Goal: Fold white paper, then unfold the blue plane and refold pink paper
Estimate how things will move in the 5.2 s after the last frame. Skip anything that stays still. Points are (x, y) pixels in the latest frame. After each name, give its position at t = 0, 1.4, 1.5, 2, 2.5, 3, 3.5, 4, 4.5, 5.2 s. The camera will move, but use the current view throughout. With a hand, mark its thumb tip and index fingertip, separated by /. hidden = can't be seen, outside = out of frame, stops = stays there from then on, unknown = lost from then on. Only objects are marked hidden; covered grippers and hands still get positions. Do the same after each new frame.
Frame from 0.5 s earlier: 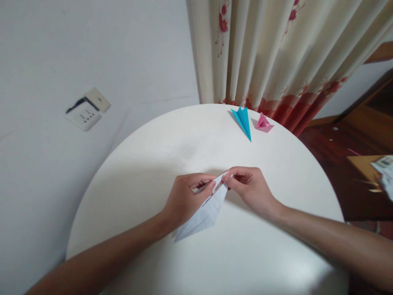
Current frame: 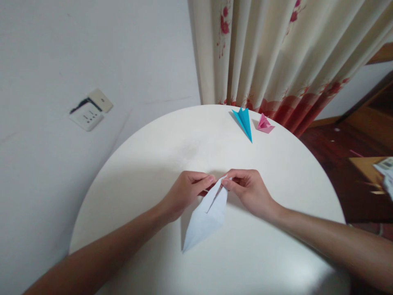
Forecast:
white folded paper: (206, 215) (206, 206) (205, 207) (206, 206) (206, 207) (206, 209) (210, 209) stops
left hand: (215, 179)/(219, 191) (210, 190)/(216, 186) (210, 190)/(215, 184) (206, 193)/(211, 192) (207, 197)/(206, 200) (206, 198)/(208, 198) (216, 195)/(217, 195) (216, 195)/(217, 195) (218, 194)/(221, 194) (217, 196)/(220, 195)
right hand: (220, 182)/(220, 186) (221, 211)/(214, 190) (216, 226)/(212, 192) (220, 219)/(218, 191) (222, 215)/(218, 193) (221, 217)/(217, 197) (224, 215)/(219, 197) (234, 188)/(228, 185) (230, 185)/(228, 189) (239, 190)/(230, 185)

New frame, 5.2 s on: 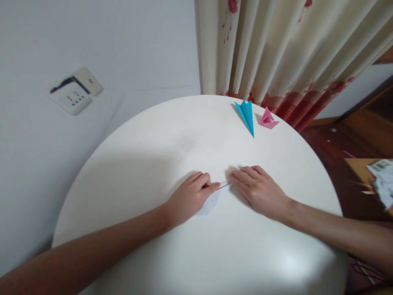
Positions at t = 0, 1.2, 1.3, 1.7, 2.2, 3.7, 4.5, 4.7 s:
white folded paper: (209, 202) (208, 205) (208, 205) (209, 205) (208, 205) (205, 209) (209, 193) (208, 195)
left hand: (215, 191)/(218, 190) (217, 189)/(219, 190) (217, 189)/(217, 189) (215, 191)/(221, 186) (215, 190)/(228, 183) (219, 185)/(224, 188) (220, 179)/(224, 183) (222, 180)/(225, 183)
right hand: (239, 186)/(229, 180) (230, 183)/(234, 185) (231, 182)/(233, 184) (232, 176)/(230, 180) (231, 179)/(231, 181) (232, 177)/(235, 181) (232, 180)/(233, 187) (230, 182)/(232, 188)

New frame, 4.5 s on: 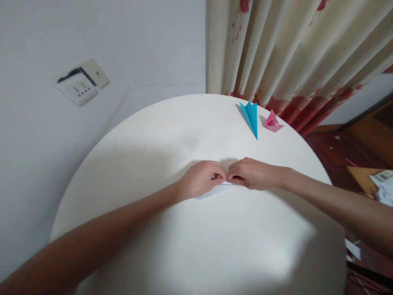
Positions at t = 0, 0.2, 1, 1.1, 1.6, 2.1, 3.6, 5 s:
white folded paper: (210, 193) (208, 194) (215, 194) (214, 195) (211, 194) (211, 194) (211, 195) (221, 194)
right hand: (233, 181)/(234, 188) (231, 182)/(233, 188) (235, 184)/(235, 189) (235, 184)/(234, 189) (234, 184)/(234, 190) (236, 184)/(234, 190) (236, 184)/(235, 190) (245, 191)/(237, 185)

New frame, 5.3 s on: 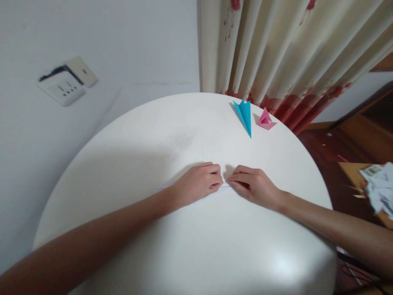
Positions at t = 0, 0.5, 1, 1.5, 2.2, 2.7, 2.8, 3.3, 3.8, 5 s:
white folded paper: (215, 193) (206, 195) (206, 197) (219, 188) (221, 188) (221, 188) (221, 188) (220, 188) (217, 189) (200, 192)
left hand: (220, 180)/(217, 189) (222, 180)/(221, 184) (220, 184)/(216, 187) (215, 187)/(216, 186) (215, 188)/(218, 185) (215, 188)/(217, 185) (215, 187)/(217, 185) (214, 188)/(217, 185) (212, 188)/(217, 184) (192, 191)/(200, 183)
right hand: (233, 183)/(227, 184) (226, 183)/(227, 186) (231, 185)/(231, 189) (238, 187)/(229, 181) (241, 189)/(230, 182) (239, 190)/(229, 181) (240, 190)/(229, 178) (242, 193)/(231, 183) (237, 196)/(223, 182) (237, 200)/(226, 193)

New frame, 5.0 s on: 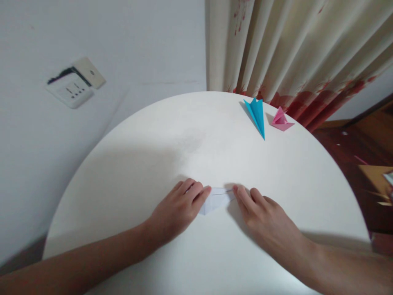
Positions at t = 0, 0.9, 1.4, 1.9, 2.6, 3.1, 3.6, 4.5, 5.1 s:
white folded paper: (211, 200) (208, 199) (208, 198) (206, 198) (207, 199) (207, 198) (208, 197) (216, 196) (192, 189)
left hand: (203, 200)/(210, 190) (204, 190)/(208, 188) (204, 185)/(211, 185) (199, 192)/(208, 191) (199, 193)/(212, 188) (198, 192)/(210, 186) (199, 193)/(210, 187) (217, 222)/(218, 187) (217, 227)/(224, 196)

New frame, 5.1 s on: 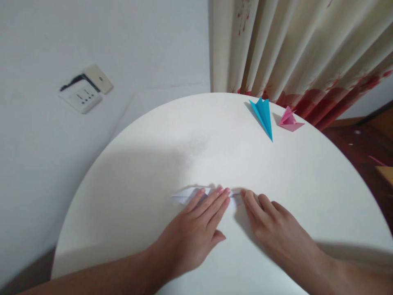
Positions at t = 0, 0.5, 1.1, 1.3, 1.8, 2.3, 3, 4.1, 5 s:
white folded paper: (198, 193) (196, 191) (194, 191) (193, 191) (204, 201) (203, 204) (203, 202) (199, 199) (215, 204)
right hand: (262, 219)/(248, 206) (262, 220)/(248, 206) (245, 210)/(237, 186) (216, 233)/(220, 189) (220, 236)/(215, 192) (214, 240)/(208, 194) (217, 230)/(211, 192) (216, 229)/(212, 193) (216, 225)/(218, 186)

